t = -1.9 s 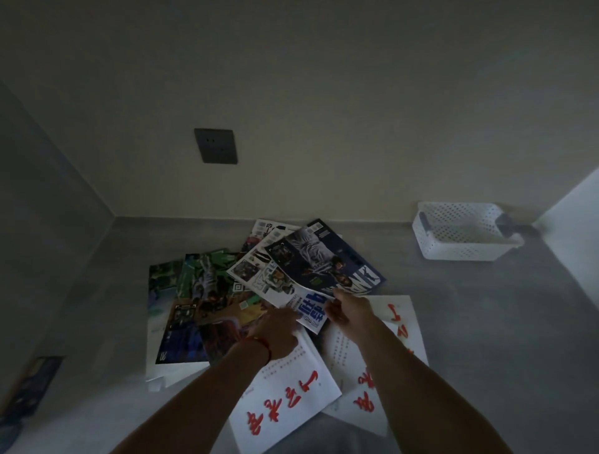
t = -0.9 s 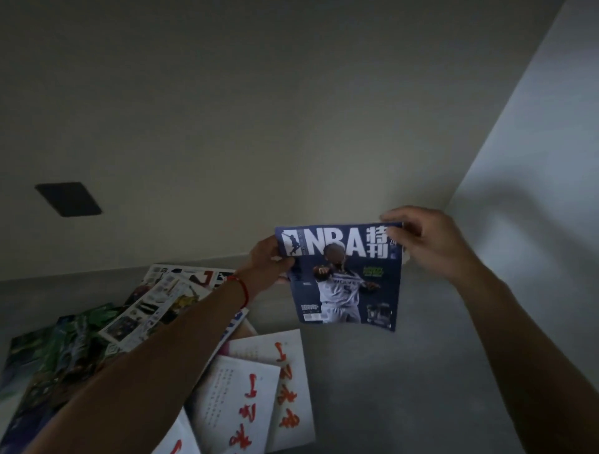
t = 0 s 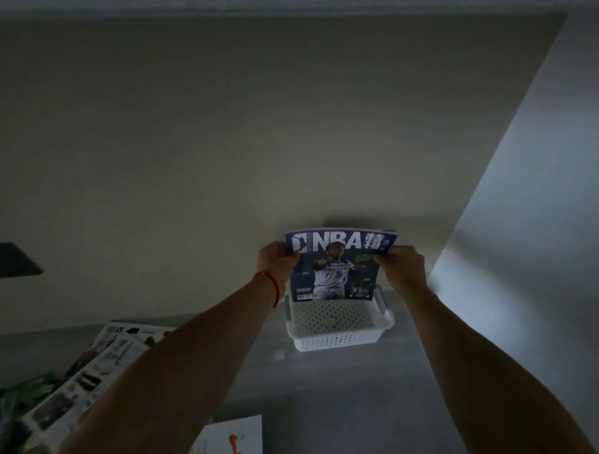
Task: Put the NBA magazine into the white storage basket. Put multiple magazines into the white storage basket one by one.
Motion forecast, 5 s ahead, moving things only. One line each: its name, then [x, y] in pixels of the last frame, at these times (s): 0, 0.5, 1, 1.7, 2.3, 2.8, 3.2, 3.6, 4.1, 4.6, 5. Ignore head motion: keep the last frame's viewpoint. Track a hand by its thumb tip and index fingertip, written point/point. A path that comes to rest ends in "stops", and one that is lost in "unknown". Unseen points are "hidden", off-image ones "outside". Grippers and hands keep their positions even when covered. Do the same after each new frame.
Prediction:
dark blue NBA magazine: [337, 266] [335, 267] [335, 264] [336, 248] [336, 248] [336, 248] [336, 248] [336, 248] [336, 248] [336, 248] hidden
white and brown magazine with red calligraphy: outside outside outside outside outside [270, 424] [308, 341] [345, 263] [340, 272] [337, 273] [336, 265]
left hand: [298, 257]/[298, 256] [302, 256]/[296, 255] [295, 274]/[295, 264] [176, 435]/[191, 415] outside/[143, 447] [228, 404]/[244, 388] [272, 343]/[287, 324] [292, 268]/[301, 260] [301, 270]/[298, 282] [305, 268]/[299, 279] [300, 288]/[290, 274]
right hand: [376, 255]/[381, 263] [375, 262]/[370, 265] [356, 288]/[353, 270] outside/[213, 437] outside [319, 373]/[314, 335] [362, 341]/[363, 330] [389, 266]/[394, 249] [378, 261]/[378, 256] [381, 269]/[375, 271] [377, 271]/[373, 250]

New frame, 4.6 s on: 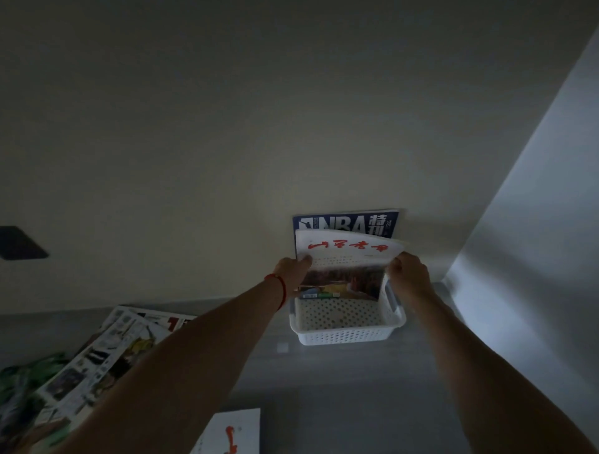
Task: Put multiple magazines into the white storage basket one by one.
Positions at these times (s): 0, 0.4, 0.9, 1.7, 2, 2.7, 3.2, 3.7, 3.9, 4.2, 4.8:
white and pink magazine with orange calligraphy: [229, 433] [229, 433] outside [262, 453] [304, 401] [355, 256] [344, 269] [343, 255] [342, 256] stops
white NBA magazine with bright blue title: [103, 363] [103, 363] [103, 363] [103, 363] [103, 363] [103, 363] [103, 363] [103, 363] [103, 363] [103, 363] [107, 385]
left hand: [310, 259]/[304, 270] [304, 281]/[294, 265] outside/[178, 427] outside/[175, 395] [218, 400]/[235, 382] [292, 271]/[303, 259] [301, 275]/[307, 279] [308, 277]/[311, 255] [285, 285]/[284, 266] [190, 381]/[209, 362] outside/[106, 440]
right hand: [394, 262]/[387, 265] [388, 265]/[385, 242] [242, 451]/[254, 431] [262, 431]/[252, 421] [291, 387]/[308, 344] [397, 277]/[401, 264] [387, 272]/[387, 273] [382, 273]/[377, 259] [381, 278]/[378, 261] [285, 346]/[284, 350] [149, 401]/[161, 409]

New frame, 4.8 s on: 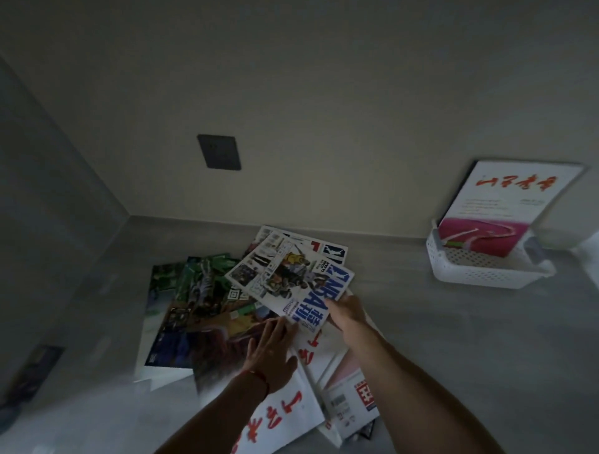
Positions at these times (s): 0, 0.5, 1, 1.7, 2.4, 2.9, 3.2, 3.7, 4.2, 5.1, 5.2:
white NBA magazine with bright blue title: [290, 278] [294, 273] [382, 266] [546, 194] [502, 213] stops
white NBA magazine with a large 3: [309, 244] [309, 244] [309, 244] [309, 244] [309, 244] [309, 244] [309, 244] [291, 264] [308, 262] [522, 234] [537, 213]
left hand: [296, 358]/[294, 318] [285, 349]/[295, 337] [358, 243]/[355, 222] [493, 185]/[493, 182] [463, 199]/[459, 210] [397, 264]/[411, 255] [299, 334]/[302, 315] [276, 374]/[277, 333] [285, 289]/[289, 277] [481, 219]/[489, 208] [500, 197]/[502, 187]
right hand: [325, 296]/[329, 306] [326, 293]/[327, 298] [427, 238]/[428, 228] outside [549, 220]/[543, 213] [491, 258]/[488, 255] [372, 323]/[370, 324] [324, 294]/[325, 302] [338, 279]/[340, 274] outside outside

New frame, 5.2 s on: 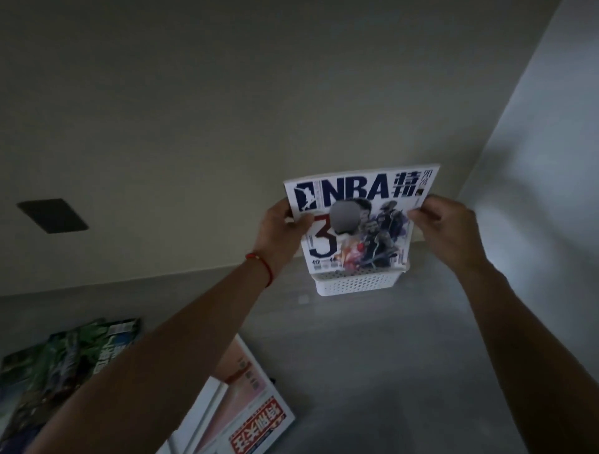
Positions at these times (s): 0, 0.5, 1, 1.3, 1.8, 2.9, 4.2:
white and brown magazine with red calligraphy: [94, 442] [94, 442] [94, 442] [94, 442] outside [211, 335] [359, 225]
left hand: [308, 219]/[310, 208] [315, 214]/[316, 213] [318, 226]/[310, 218] [263, 282]/[272, 265] [134, 447]/[135, 404] [180, 307]/[189, 303] [318, 228]/[319, 231]
right hand: [411, 211]/[410, 213] [398, 220]/[393, 220] [380, 227]/[394, 211] [359, 258]/[351, 246] [176, 417]/[182, 410] [306, 288]/[298, 286] [394, 219]/[397, 222]

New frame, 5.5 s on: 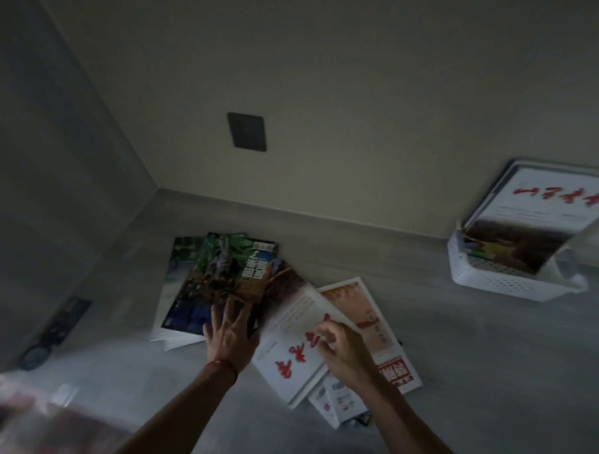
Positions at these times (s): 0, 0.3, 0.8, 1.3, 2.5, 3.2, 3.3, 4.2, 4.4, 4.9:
dark NBA magazine with green court cover: [223, 284] [225, 285] [323, 333] [330, 347] [561, 226] [527, 226] stops
white magazine with green lotus picture: [178, 276] [178, 276] [178, 276] [178, 276] [178, 276] [178, 276] [178, 276] [203, 284] [205, 284] [309, 347]
left hand: [259, 333]/[249, 300] [251, 341]/[243, 308] [249, 331]/[271, 304] [293, 325]/[280, 311] [508, 221]/[506, 217] [491, 212]/[489, 213] [498, 218]/[494, 213] [255, 314]/[232, 292] [242, 317]/[214, 294] [249, 333]/[277, 311]
right hand: [320, 338]/[315, 327] [289, 346]/[289, 332] [319, 344]/[329, 315] [350, 352]/[362, 337] outside [588, 232]/[584, 234] [584, 234]/[579, 233] [361, 304]/[354, 304] [312, 317]/[303, 317] [316, 334]/[317, 308]

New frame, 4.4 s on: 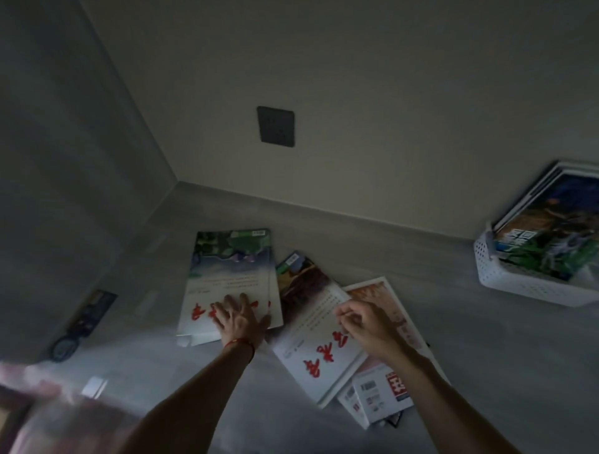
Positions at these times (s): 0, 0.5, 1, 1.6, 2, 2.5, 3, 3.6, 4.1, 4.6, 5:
white magazine with green lotus picture: [227, 279] [334, 345] [336, 355] [442, 312] outside [556, 232] [565, 224] [573, 226] stops
white magazine with green lotus picture: [275, 295] [275, 295] [275, 295] [275, 295] [275, 295] [275, 295] [275, 295] [275, 295] [239, 284] [320, 304] [313, 338]
left hand: [270, 314]/[241, 291] [278, 331]/[306, 309] [296, 342]/[291, 318] [404, 300]/[412, 290] [552, 214]/[555, 210] [543, 218]/[525, 222] [524, 235]/[513, 220] [328, 329]/[326, 305] [289, 326]/[274, 302] [266, 343]/[297, 325] [279, 348]/[266, 318]
right hand: [344, 317]/[334, 317] [347, 334]/[347, 307] [367, 351]/[375, 334] [510, 324]/[514, 332] outside outside outside [414, 322]/[408, 304] [336, 333]/[332, 319] [343, 336]/[340, 306] [330, 359]/[325, 353]

